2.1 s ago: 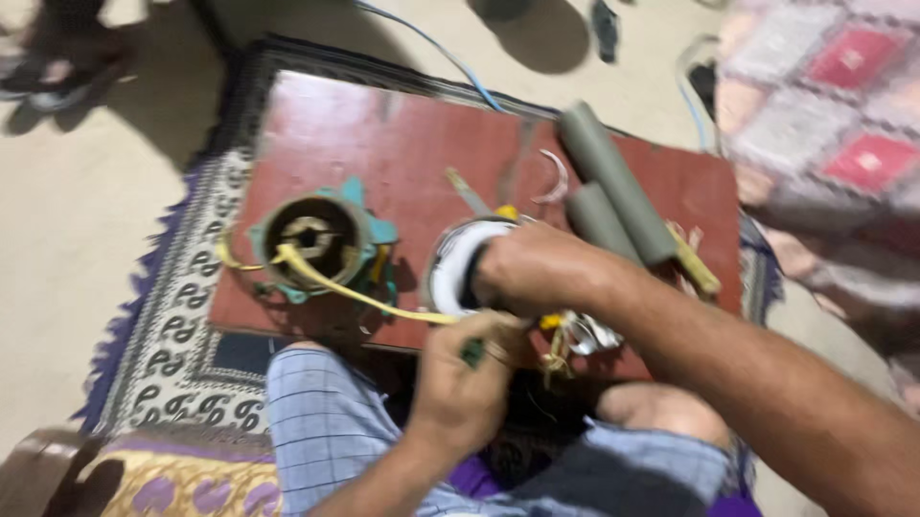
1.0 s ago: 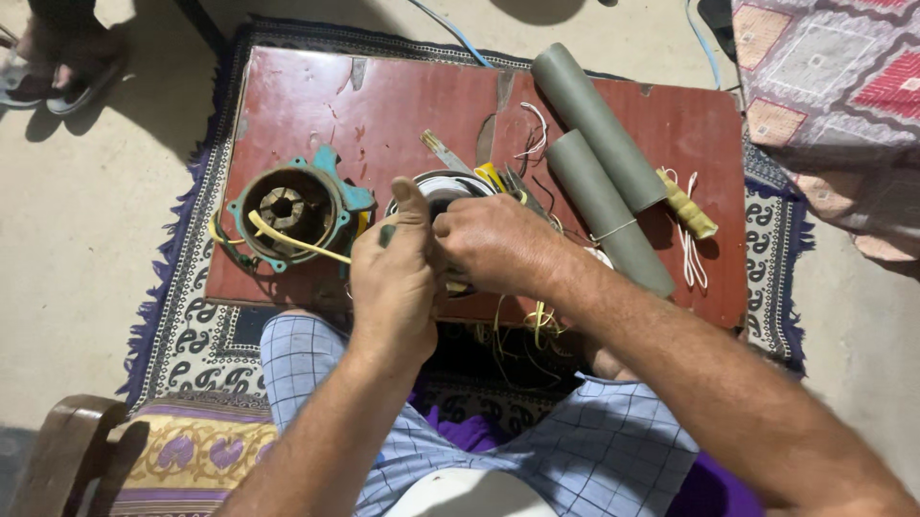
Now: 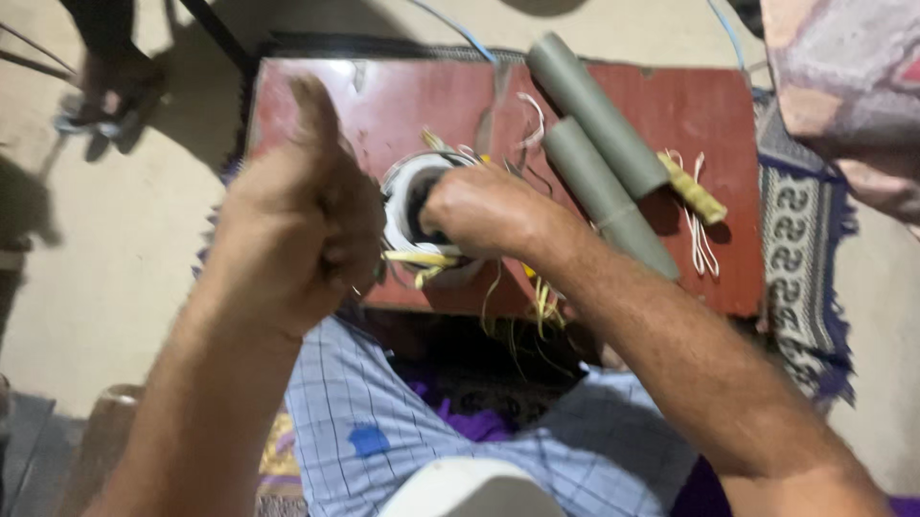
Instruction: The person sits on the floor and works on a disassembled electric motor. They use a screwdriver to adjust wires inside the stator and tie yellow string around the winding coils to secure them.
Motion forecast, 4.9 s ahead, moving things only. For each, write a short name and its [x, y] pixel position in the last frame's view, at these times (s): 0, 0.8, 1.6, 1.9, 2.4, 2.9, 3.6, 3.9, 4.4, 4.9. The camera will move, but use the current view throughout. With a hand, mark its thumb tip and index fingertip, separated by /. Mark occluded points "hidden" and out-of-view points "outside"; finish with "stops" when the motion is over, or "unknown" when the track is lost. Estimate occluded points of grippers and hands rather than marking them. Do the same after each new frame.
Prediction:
large green-handled screwdriver: [335, 280] [322, 360] hidden hidden hidden hidden hidden hidden hidden hidden
piece of yellow string: [428, 270] [429, 249] [482, 244] [456, 254] [442, 284] [441, 294] [435, 285] [444, 270] [400, 294] [399, 276]
left hand: [288, 112]/[316, 218] [365, 369]/[336, 359] [437, 321]/[431, 289] [429, 327]/[426, 313] [419, 336]/[414, 320] [416, 358]/[408, 315] [402, 343]/[414, 339] [417, 331]/[427, 329] [376, 379]/[392, 382] [378, 274]/[394, 294]
right hand: [451, 243]/[445, 237] [420, 233]/[390, 214] [517, 258]/[508, 270] [476, 239]/[476, 257] [418, 271]/[417, 271] [467, 274]/[496, 261] [467, 272]/[460, 294] [453, 317]/[436, 335] [398, 173]/[378, 180] [322, 217]/[334, 237]

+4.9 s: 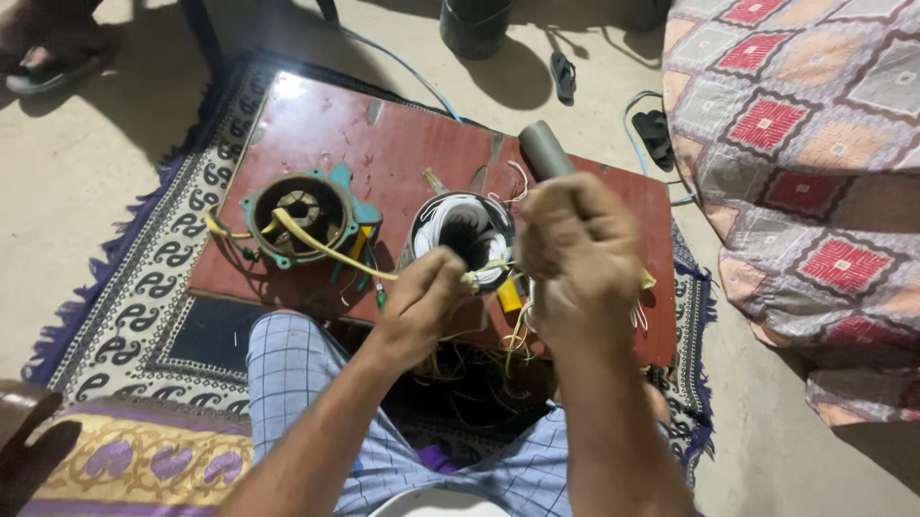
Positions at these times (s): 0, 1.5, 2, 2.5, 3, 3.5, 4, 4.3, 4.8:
piece of yellow string: [486, 270] [450, 286] [464, 303] [473, 298] [506, 304] [487, 311] [457, 307] [455, 301] [465, 313]
left hand: [458, 268]/[465, 288] [429, 286]/[446, 309] [431, 301]/[459, 322] [458, 298]/[471, 329] [479, 319]/[491, 293] [455, 331]/[471, 322] [458, 315]/[457, 310] [448, 312]/[453, 307] [462, 297]/[455, 288]
right hand: [552, 198]/[530, 217] [458, 237]/[457, 257] [470, 190]/[481, 229] [485, 194]/[483, 226] [502, 314]/[509, 318] [493, 304]/[489, 283] [472, 337]/[468, 329] [494, 292]/[498, 270] [477, 302]/[477, 295]

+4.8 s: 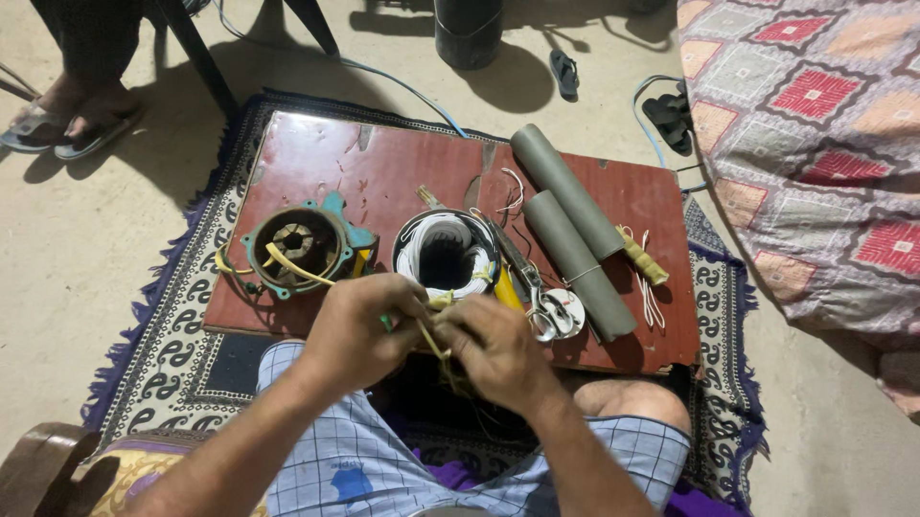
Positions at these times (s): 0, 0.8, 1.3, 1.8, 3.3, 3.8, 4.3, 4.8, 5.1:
piece of yellow string: [431, 337] [440, 300] [447, 298] [436, 328] [470, 283] [460, 327] [457, 295] [457, 294] [464, 282]
left hand: [428, 322]/[418, 313] [426, 322]/[426, 314] [389, 382]/[387, 375] [423, 358]/[447, 337] [460, 299]/[467, 295] [454, 358]/[454, 348] [446, 295]/[459, 303] [399, 334]/[404, 341] [451, 293]/[451, 315]
right hand: [443, 326]/[443, 318] [461, 279]/[459, 271] [507, 226]/[512, 215] [436, 261]/[443, 267] [469, 316]/[461, 283] [463, 332]/[468, 315] [475, 292]/[478, 278] [559, 258]/[552, 269] [573, 227]/[547, 254]

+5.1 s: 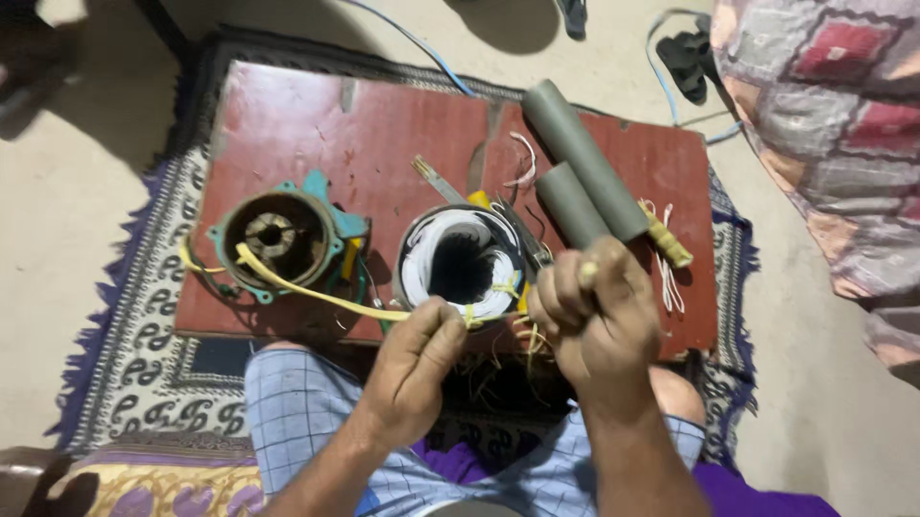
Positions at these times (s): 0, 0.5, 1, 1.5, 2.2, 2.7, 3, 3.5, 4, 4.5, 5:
motor stator with white windings: [460, 264] [460, 264] [460, 264] [460, 264] [460, 264] [460, 264] [460, 264] [460, 264] [451, 262] [423, 228] [442, 236]
metal scissors: [535, 250] [535, 250] [535, 250] [570, 283] [467, 432] [490, 426] [607, 267] [548, 277] stops
piece of yellow string: [480, 319] [471, 326] [428, 378] [451, 351] [452, 357] [400, 355] [397, 384] [360, 310] hidden hidden hidden
flat yellow cable: [331, 300] [331, 300] [331, 300] [331, 300] [331, 300] [331, 300] [331, 300] [376, 311] [374, 305] [365, 301] [364, 291]
left hand: [463, 326]/[463, 350] [429, 327]/[432, 347] [428, 313]/[418, 311] [452, 354]/[440, 324] [450, 351]/[438, 320] [376, 359]/[362, 337] [406, 400]/[392, 382] [372, 329]/[368, 280] [377, 314]/[374, 298] [390, 311]/[387, 304] [366, 303]/[356, 286]
right hand: [629, 260]/[589, 288] [597, 246]/[573, 282] [573, 311]/[586, 297] [581, 318]/[578, 308] [499, 494]/[477, 468] [496, 473]/[485, 481] [596, 294]/[608, 297] [510, 294]/[557, 241] [496, 240]/[487, 192] [426, 199]/[376, 175] [429, 172]/[414, 144]

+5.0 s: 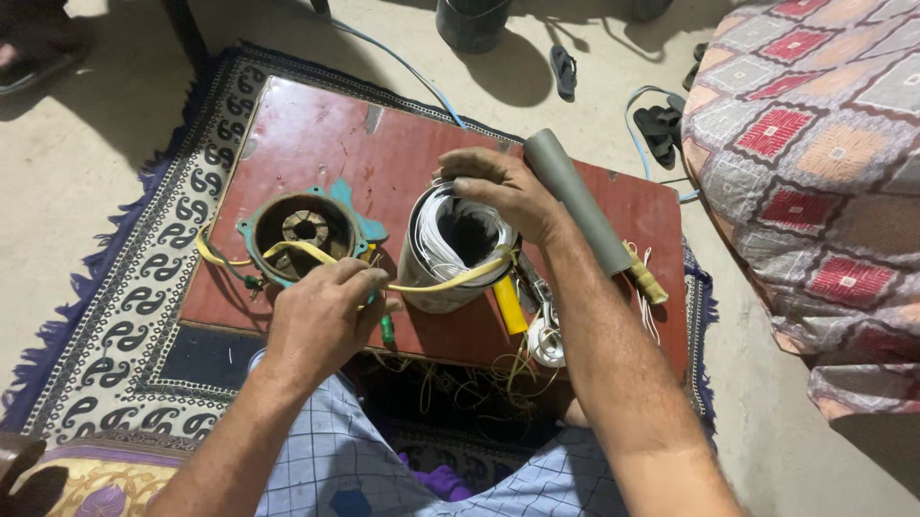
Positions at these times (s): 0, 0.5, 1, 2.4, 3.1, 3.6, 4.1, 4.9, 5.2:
large green-handled screwdriver: hidden hidden hidden hidden hidden hidden hidden [541, 319] [521, 297]
piece of yellow string: hidden hidden hidden [409, 384] [423, 423] [401, 431] [330, 377] [374, 282] [391, 274]
flat yellow cable: [388, 286] [403, 286] [393, 310] [435, 364] stops
left hand: [390, 296]/[383, 279] [380, 292]/[367, 272] [392, 318]/[380, 308] [405, 418]/[405, 405] [397, 428]/[405, 410] [346, 420]/[361, 398] [311, 387]/[316, 369] [398, 289]/[392, 250] [396, 284]/[392, 257]
right hand: [457, 187]/[442, 163] [574, 163]/[480, 151] [510, 161]/[459, 167] [588, 288]/[578, 286] [596, 317]/[596, 312] [417, 345]/[417, 329] [456, 377]/[457, 360] [549, 341]/[562, 307] [534, 320]/[541, 288]

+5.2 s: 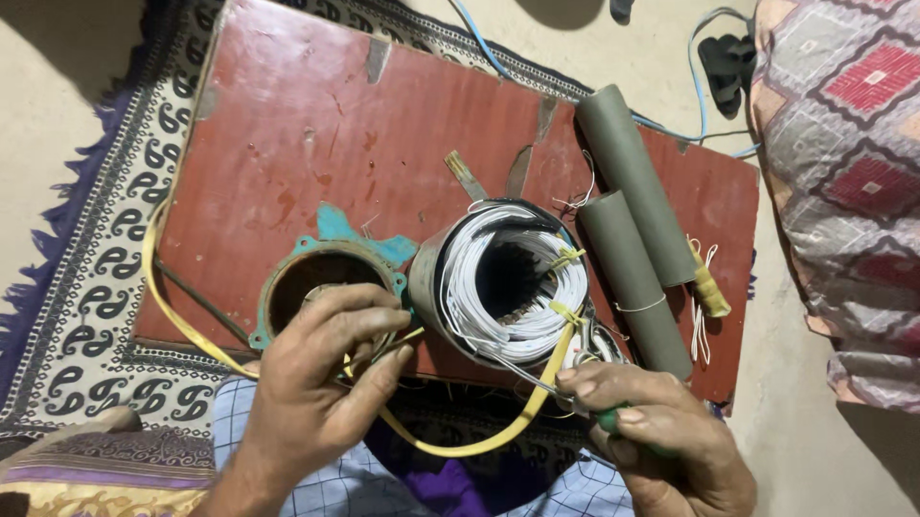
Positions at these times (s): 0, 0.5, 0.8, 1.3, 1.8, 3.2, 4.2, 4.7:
motor stator with white windings: [503, 284] [503, 284] [503, 284] [503, 284] [503, 284] [509, 297] [508, 292] [509, 314]
large green-handled screwdriver: [589, 409] [564, 383] [587, 339] [571, 348] [583, 343] [472, 403] [474, 415] [393, 489]
piece of yellow string: [395, 342] [406, 332] [413, 326] [424, 316] [423, 329] hidden hidden hidden
left hand: [402, 355]/[397, 319] [451, 386]/[487, 344] [455, 374]/[488, 338] [422, 332]/[439, 301] [435, 341]/[443, 310] [455, 374]/[478, 313] [454, 375]/[479, 309] [419, 360]/[459, 331]
right hand: [604, 442]/[627, 417] [607, 461]/[578, 447] [587, 370]/[589, 323] [557, 377]/[570, 321] [573, 367]/[610, 288] [421, 454]/[438, 452] [487, 454]/[493, 438] [733, 239]/[740, 233]

